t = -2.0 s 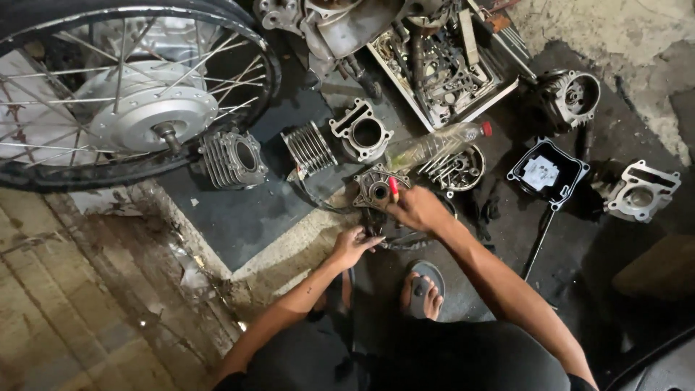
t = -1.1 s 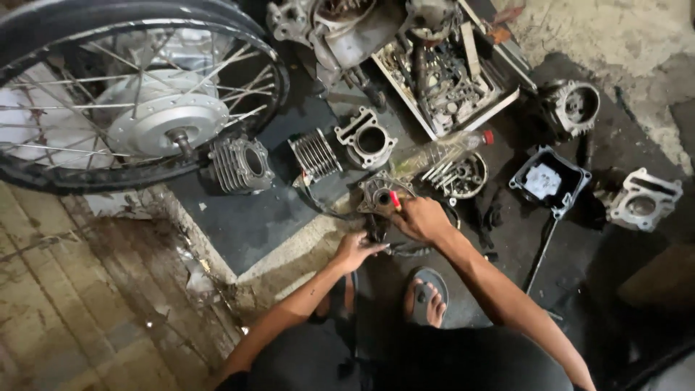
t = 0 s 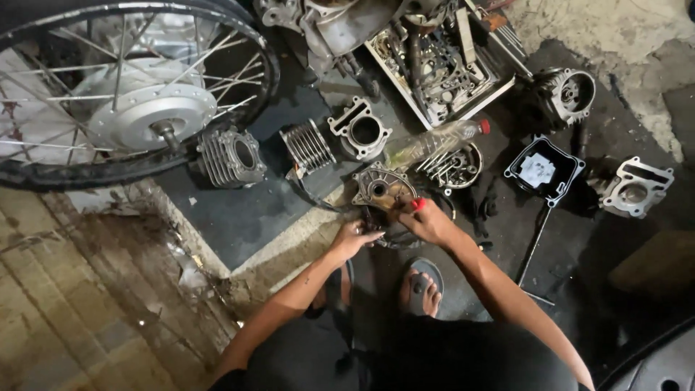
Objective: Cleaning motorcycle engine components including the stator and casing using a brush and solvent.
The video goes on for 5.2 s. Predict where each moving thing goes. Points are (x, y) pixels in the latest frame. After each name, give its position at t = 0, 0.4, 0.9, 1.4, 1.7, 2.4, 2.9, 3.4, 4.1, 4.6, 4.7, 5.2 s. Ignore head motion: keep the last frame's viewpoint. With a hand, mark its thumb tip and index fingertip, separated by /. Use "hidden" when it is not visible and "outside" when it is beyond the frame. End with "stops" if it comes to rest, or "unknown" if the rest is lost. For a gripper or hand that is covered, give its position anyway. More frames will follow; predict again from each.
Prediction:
red-tipped wooden paintbrush: (410, 209) (436, 207) (480, 208) (461, 200) (455, 204) (504, 200) (521, 196) (477, 187) (501, 190) (475, 201) (462, 209) (450, 218)
stator on metal casing with cable: (383, 193) (389, 192) (395, 199) (393, 199) (391, 196) (393, 198) (388, 204) (395, 207) (393, 211) (382, 199) (372, 193) (356, 189)
left hand: (382, 237)/(375, 231) (384, 231)/(367, 227) (406, 229)/(409, 176) (406, 224)/(406, 175) (407, 225)/(407, 174) (403, 226)/(401, 174) (391, 215)/(390, 165) (396, 227)/(400, 175) (389, 256)/(404, 180) (367, 209)/(387, 153) (362, 207)/(379, 152) (339, 208)/(341, 161)
right hand: (397, 222)/(404, 222) (425, 215)/(433, 221) (466, 207)/(463, 207) (445, 205)/(446, 204) (440, 213)/(441, 215) (493, 197)/(484, 193) (502, 186)/(494, 178) (449, 183)/(444, 184) (480, 182)/(474, 180) (449, 197)/(442, 188) (439, 209)/(435, 207) (434, 219)/(423, 218)

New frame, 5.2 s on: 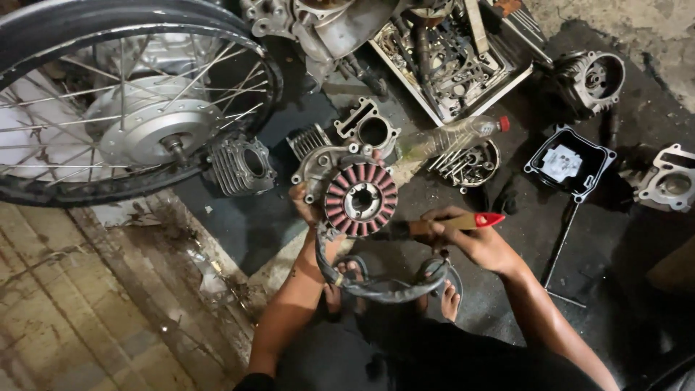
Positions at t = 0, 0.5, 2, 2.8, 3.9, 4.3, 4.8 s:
red-tipped wooden paintbrush: (454, 224) (451, 211) hidden hidden (444, 213) stops
stator on metal casing with cable: (356, 195) (363, 201) (390, 207) (417, 193) (379, 173) (390, 179) (400, 201)
left hand: (339, 216)/(340, 168) (312, 275)/(304, 230) (399, 251)/(381, 160) (399, 213)/(395, 186) (323, 127)/(348, 139) (347, 151)/(367, 166) (373, 164)/(375, 179)
right hand: (437, 226)/(426, 223) (432, 216)/(438, 216) (430, 226)/(415, 188) (405, 220)/(443, 176) (369, 304)/(362, 291) (393, 247)/(393, 236) (411, 205)/(419, 202)

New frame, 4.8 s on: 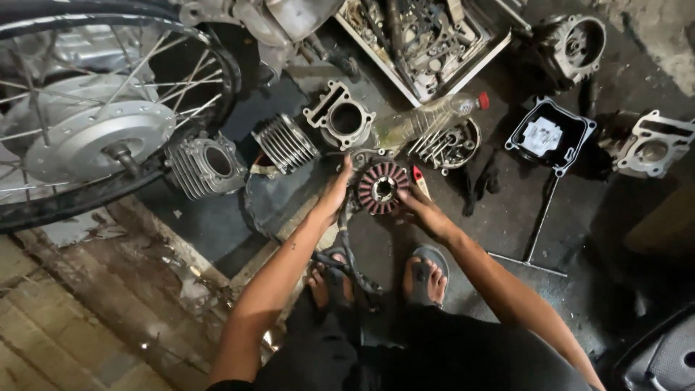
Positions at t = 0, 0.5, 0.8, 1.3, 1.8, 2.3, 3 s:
left hand: (349, 150)/(353, 164) (375, 161)/(361, 171) (375, 172)/(357, 174) (363, 176)/(349, 174) (372, 279)/(356, 243) (329, 224)/(325, 219) (222, 205)/(223, 196)
right hand: (393, 192)/(401, 185) (377, 202)/(394, 199) (380, 198)/(399, 205) (387, 207)/(404, 222) (393, 222)/(392, 218) (401, 223)/(399, 220) (405, 219)/(404, 213)

